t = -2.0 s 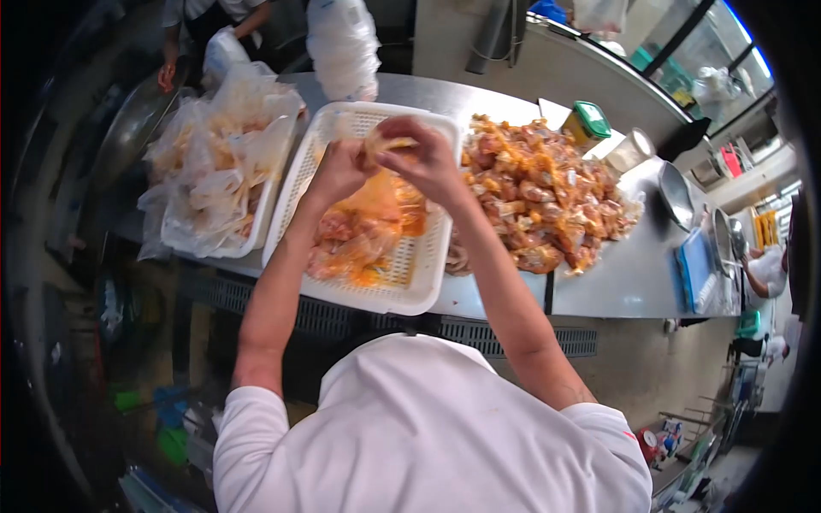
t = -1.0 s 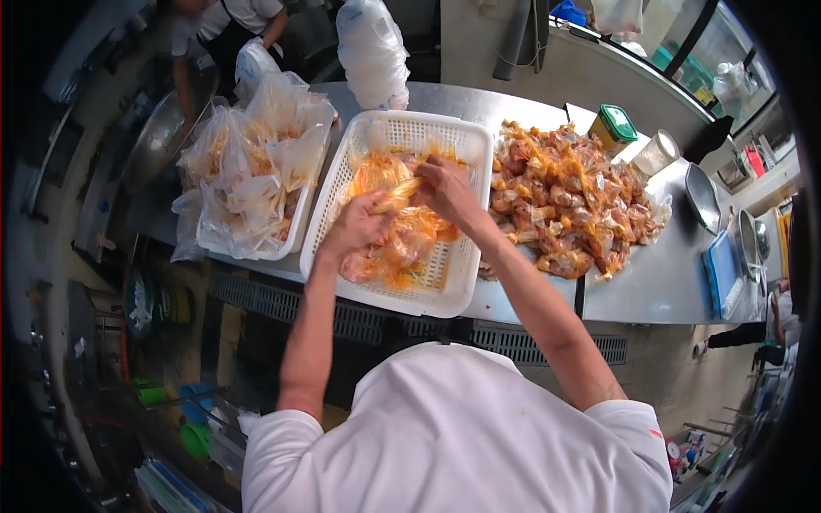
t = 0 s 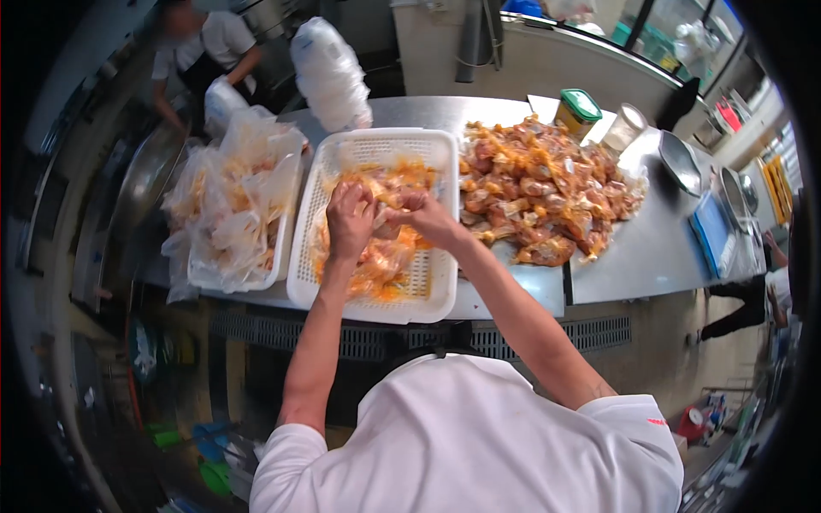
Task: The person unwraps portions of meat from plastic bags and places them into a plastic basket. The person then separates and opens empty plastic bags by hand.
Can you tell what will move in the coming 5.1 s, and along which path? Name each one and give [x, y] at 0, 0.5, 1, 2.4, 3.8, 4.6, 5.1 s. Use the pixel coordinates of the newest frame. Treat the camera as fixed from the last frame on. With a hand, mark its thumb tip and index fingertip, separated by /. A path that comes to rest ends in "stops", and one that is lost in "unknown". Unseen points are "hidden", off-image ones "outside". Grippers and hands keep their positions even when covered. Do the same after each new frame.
clear bag of marinated chicken: [387, 213] [460, 201] [571, 176] hidden hidden hidden hidden
clear bag of marinated chicken: hidden hidden [342, 221] [360, 203] [368, 208] [422, 207] [569, 161]
left hand: [373, 199]/[366, 197] [440, 220]/[439, 222] [331, 229]/[330, 217] [334, 167]/[318, 174] [372, 211]/[358, 186] [423, 212]/[422, 201] [441, 212]/[433, 208]
right hand: [384, 214]/[382, 211] [467, 197]/[475, 188] [565, 179]/[572, 169] [368, 226]/[363, 214] [377, 201]/[370, 194] [430, 212]/[431, 205] [571, 157]/[577, 150]

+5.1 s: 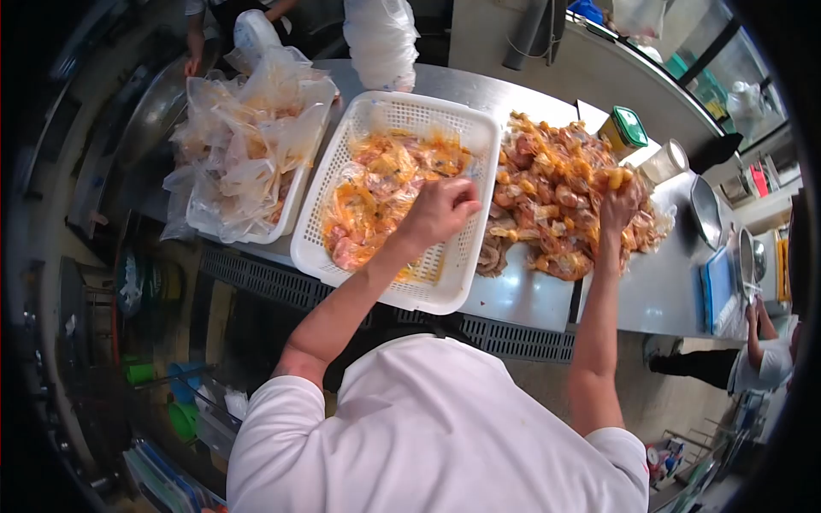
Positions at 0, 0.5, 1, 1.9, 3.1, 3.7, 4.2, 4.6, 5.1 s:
clear bag of marinated chicken: hidden [381, 153] [374, 176] [401, 167] [395, 169] [419, 188] [458, 199] [562, 184] hidden
left hand: [480, 206]/[473, 200] [362, 150]/[361, 152] [350, 162]/[325, 168] [355, 128]/[337, 134] [405, 184]/[402, 148] [412, 180]/[404, 174] [458, 201]/[462, 191] [463, 183]/[458, 177] [393, 181]/[390, 167]
right hand: [616, 180]/[624, 176] [558, 161]/[577, 134] [403, 159]/[394, 142] [408, 179]/[398, 175] [409, 166]/[406, 154] [426, 189]/[421, 188] [468, 206]/[470, 207] [551, 193]/[555, 182] [447, 203]/[437, 158]

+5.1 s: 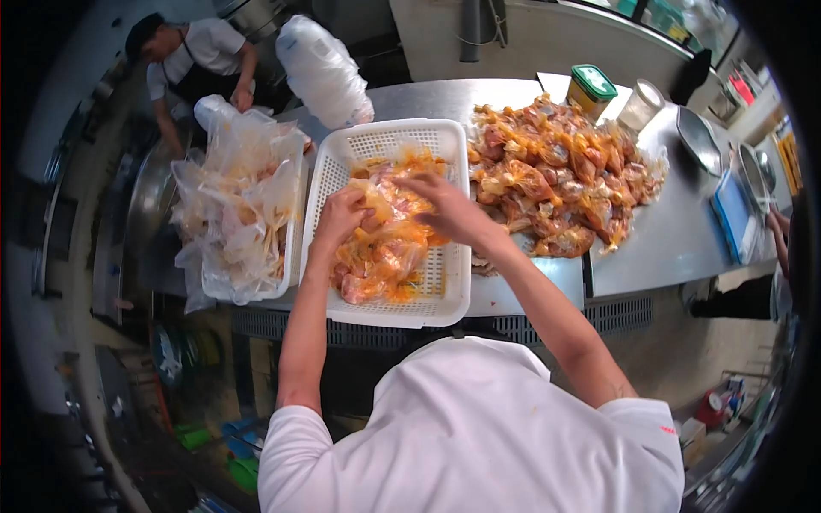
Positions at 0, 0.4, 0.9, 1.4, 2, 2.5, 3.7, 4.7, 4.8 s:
clear bag of marinated chicken: [378, 212] [369, 228] [368, 214] [381, 202] [380, 203] [384, 232] [408, 223] hidden hidden
left hand: [371, 212]/[365, 200] [333, 254]/[324, 244] [319, 219]/[308, 218] [375, 183]/[368, 167] [316, 192]/[309, 167] [361, 253]/[358, 245] [410, 232]/[407, 222] [372, 227]/[373, 218] [367, 226]/[369, 218]
right hand: [419, 221]/[396, 183] [391, 206]/[394, 199] [398, 178]/[393, 176] [387, 200]/[406, 132] [385, 214]/[372, 215] [394, 227]/[394, 223] [417, 231]/[417, 220] [399, 239]/[394, 207] [383, 244]/[380, 217]

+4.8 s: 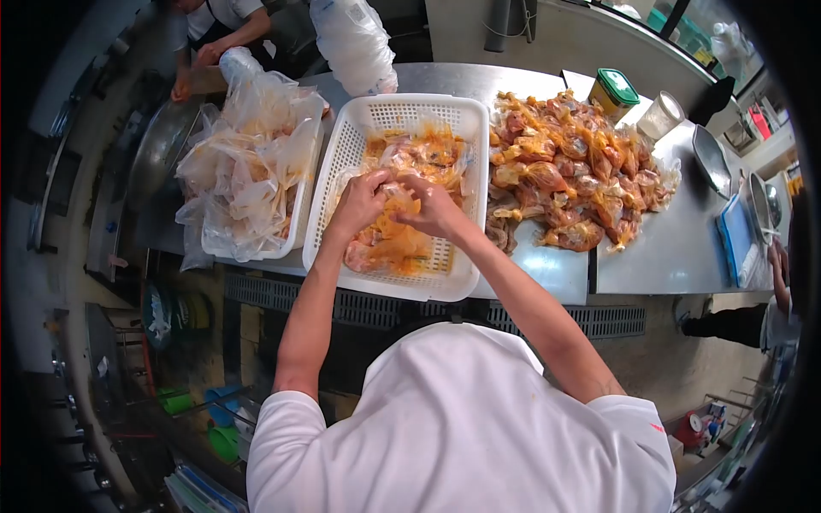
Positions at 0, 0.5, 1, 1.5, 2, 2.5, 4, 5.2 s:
clear bag of marinated chicken: [398, 203] [393, 183] [419, 165] [380, 149] [397, 199] [406, 165] [464, 189] hidden
left hand: [384, 191]/[388, 182] [336, 172]/[339, 165] [404, 128]/[407, 127] [384, 151]/[356, 129] [329, 147]/[315, 147] [405, 195]/[413, 190] [442, 188]/[433, 189] [379, 197]/[374, 166]
right hand: [398, 210]/[398, 184] [448, 151]/[439, 142] [416, 175]/[428, 124] [401, 174]/[402, 178] [420, 205]/[426, 207] [405, 163]/[400, 152] [493, 157]/[498, 151] [466, 167]/[462, 149]

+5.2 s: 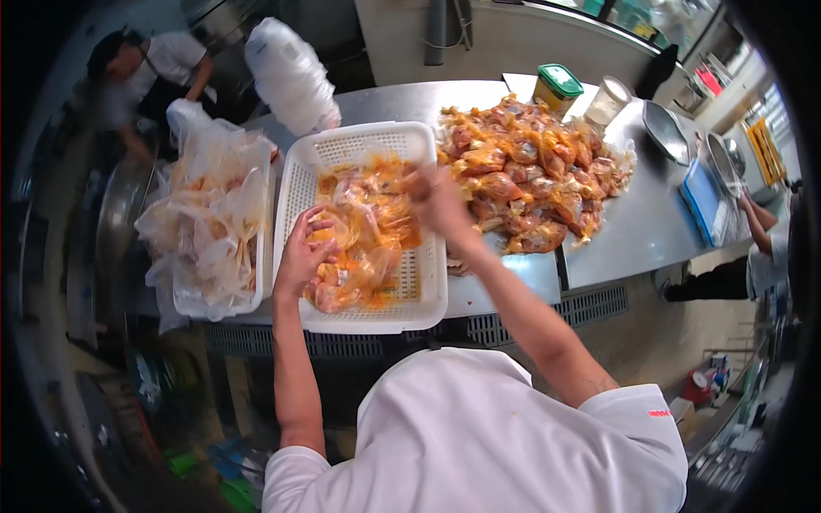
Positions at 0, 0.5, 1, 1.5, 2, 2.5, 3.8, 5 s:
clear bag of marinated chicken: hidden hidden [343, 270] [341, 262] [356, 251] [356, 251] [330, 236] [367, 239]
left hand: [335, 240]/[326, 210] [376, 266]/[378, 242] [335, 251]/[331, 241] [312, 263]/[301, 259] [335, 258]/[335, 246] [351, 215]/[346, 213] [360, 242]/[365, 248] [380, 240]/[368, 234]
right hand: [417, 196]/[409, 178] [478, 158]/[488, 147] [363, 260]/[368, 254] [363, 214]/[370, 217] [363, 206]/[369, 206] [348, 223]/[352, 186] [340, 234]/[340, 239] [378, 241]/[379, 233]

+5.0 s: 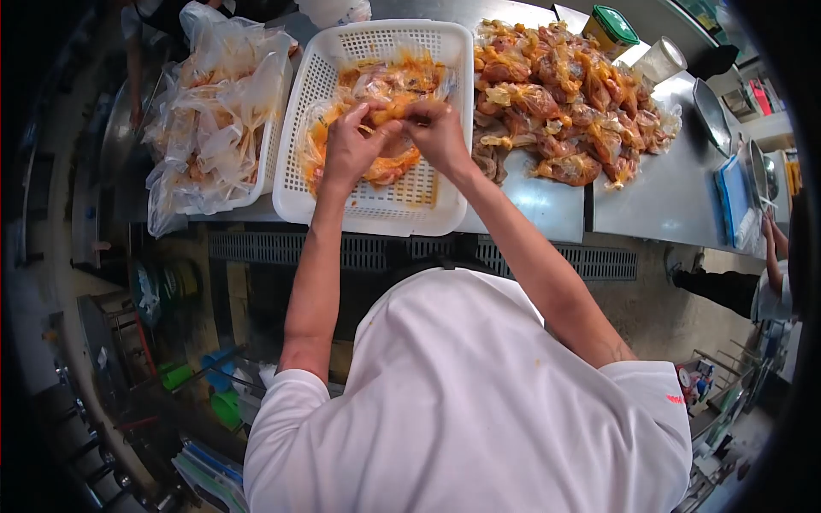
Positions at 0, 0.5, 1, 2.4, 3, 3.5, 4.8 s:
clear bag of marinated chicken: [385, 126] [503, 60] [545, 70] hidden hidden hidden hidden
clear bag of marinated chicken: hidden hidden hidden hidden hidden [354, 140] [363, 99]
left hand: [399, 128]/[387, 120] [379, 78]/[379, 72] [277, 79]/[285, 70] [50, 354]/[46, 351] [89, 120]/[100, 106] [340, 128]/[334, 123] [313, 60]/[296, 58]
right hand: [398, 130]/[399, 122] [506, 62]/[509, 52] [543, 71]/[546, 65] [391, 297]/[388, 298] [440, 137]/[420, 121] [371, 144]/[361, 120] [382, 116]/[372, 107]

